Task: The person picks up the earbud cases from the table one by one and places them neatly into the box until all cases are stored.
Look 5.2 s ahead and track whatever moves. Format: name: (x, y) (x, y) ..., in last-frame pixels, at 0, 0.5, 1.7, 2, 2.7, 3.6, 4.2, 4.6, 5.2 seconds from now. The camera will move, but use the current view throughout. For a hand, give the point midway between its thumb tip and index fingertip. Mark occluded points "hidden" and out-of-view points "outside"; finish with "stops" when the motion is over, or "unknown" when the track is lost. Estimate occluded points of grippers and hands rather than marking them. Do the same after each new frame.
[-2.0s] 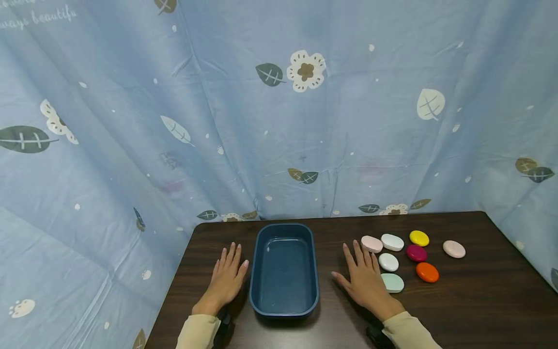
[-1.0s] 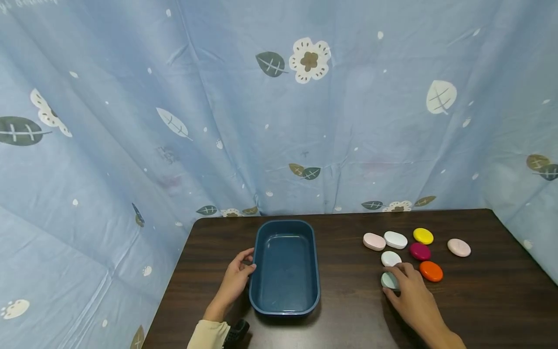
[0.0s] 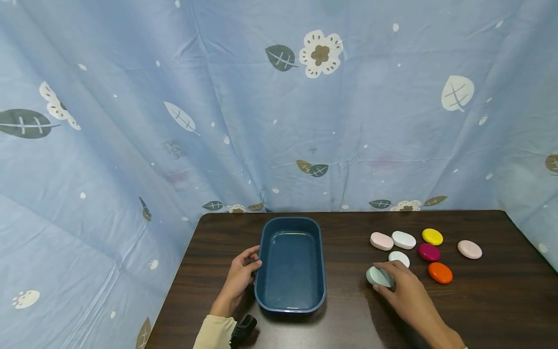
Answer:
mint green earbud case: (379, 277) (350, 265) (300, 242) (294, 240) (285, 236) (286, 242) stops
right hand: (374, 280) (346, 267) (294, 244) (288, 242) (280, 237) (332, 237) (387, 256) (400, 263) (396, 264)

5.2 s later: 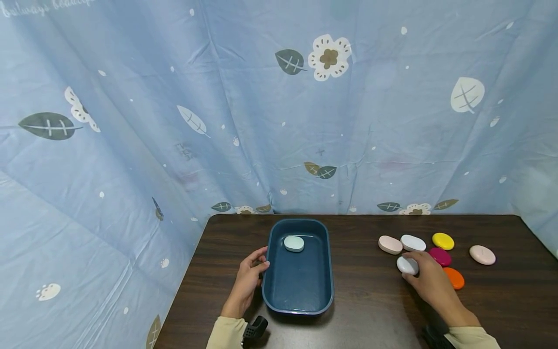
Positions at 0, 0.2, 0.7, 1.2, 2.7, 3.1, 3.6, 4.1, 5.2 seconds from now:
round white earbud case: (407, 266) (406, 266) (383, 255) (345, 245) (310, 238) (311, 240) (312, 247) stops
right hand: (405, 268) (403, 268) (381, 259) (343, 246) (307, 241) (308, 242) (310, 239) (345, 234) (389, 248)

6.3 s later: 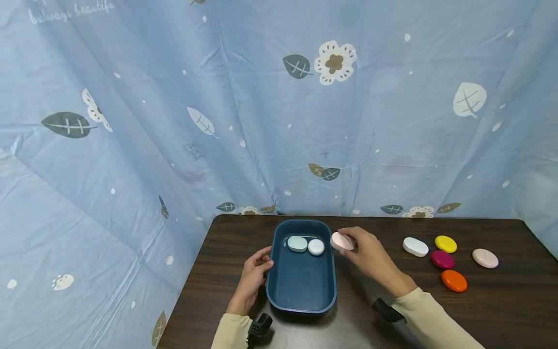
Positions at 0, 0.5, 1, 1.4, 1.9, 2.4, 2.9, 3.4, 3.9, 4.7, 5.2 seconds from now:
pale pink earbud case: (343, 242) (310, 242) (295, 245) (292, 249) (290, 255) stops
oblong white earbud case: (416, 246) (416, 246) (416, 246) (416, 246) (416, 246) (416, 246) (416, 246) (416, 246) (416, 245) (405, 249) (370, 243)
right hand: (341, 243) (305, 244) (291, 249) (288, 252) (287, 253) (318, 239) (380, 239) (408, 242) (418, 245) (405, 251) (369, 246)

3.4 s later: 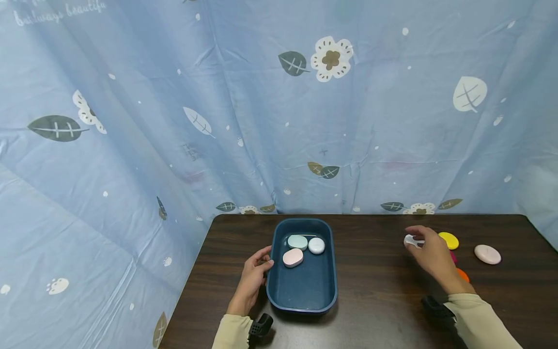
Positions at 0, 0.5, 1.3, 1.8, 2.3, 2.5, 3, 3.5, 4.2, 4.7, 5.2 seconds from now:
oblong white earbud case: (415, 242) (417, 243) (406, 247) (370, 242) (335, 245) (326, 248) (315, 252) (312, 252) (314, 259) stops
right hand: (409, 240) (419, 243) (406, 249) (369, 244) (331, 247) (321, 249) (311, 255) (308, 257) (311, 257) (351, 251) (406, 265)

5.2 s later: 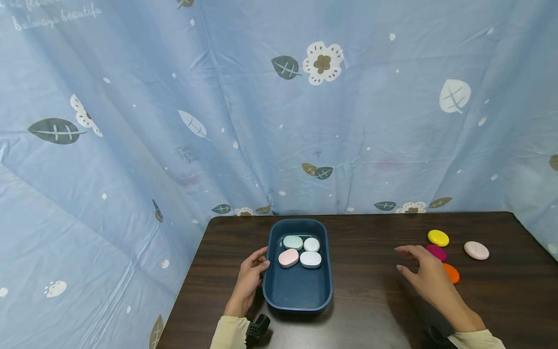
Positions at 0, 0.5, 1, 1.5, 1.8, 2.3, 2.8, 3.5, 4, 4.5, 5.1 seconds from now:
orange earbud case: (451, 273) (451, 273) (451, 273) (448, 273) (447, 272) (437, 275) (400, 263) (334, 255) (310, 260) (293, 269) (284, 273)
right hand: (398, 262) (438, 269) (460, 274) (458, 278) (453, 277) (437, 276) (398, 267) (331, 260) (305, 264) (289, 273) (279, 279)

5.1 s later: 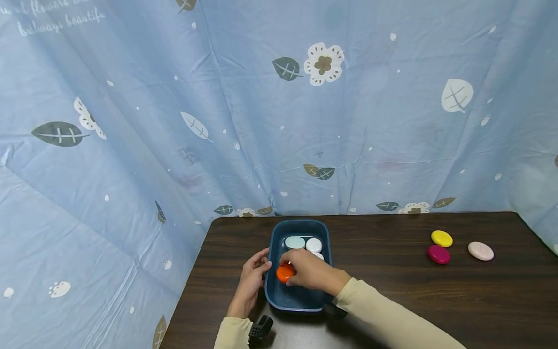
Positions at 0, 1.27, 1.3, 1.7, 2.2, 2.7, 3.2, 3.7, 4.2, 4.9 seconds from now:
magenta earbud case: (439, 255) (439, 255) (439, 255) (439, 255) (439, 255) (439, 254) (436, 256) (405, 252) (358, 251) (324, 253)
right hand: (281, 279) (330, 251) (335, 250) (388, 249) (426, 251) (437, 254) (434, 256) (403, 255) (354, 255) (319, 259)

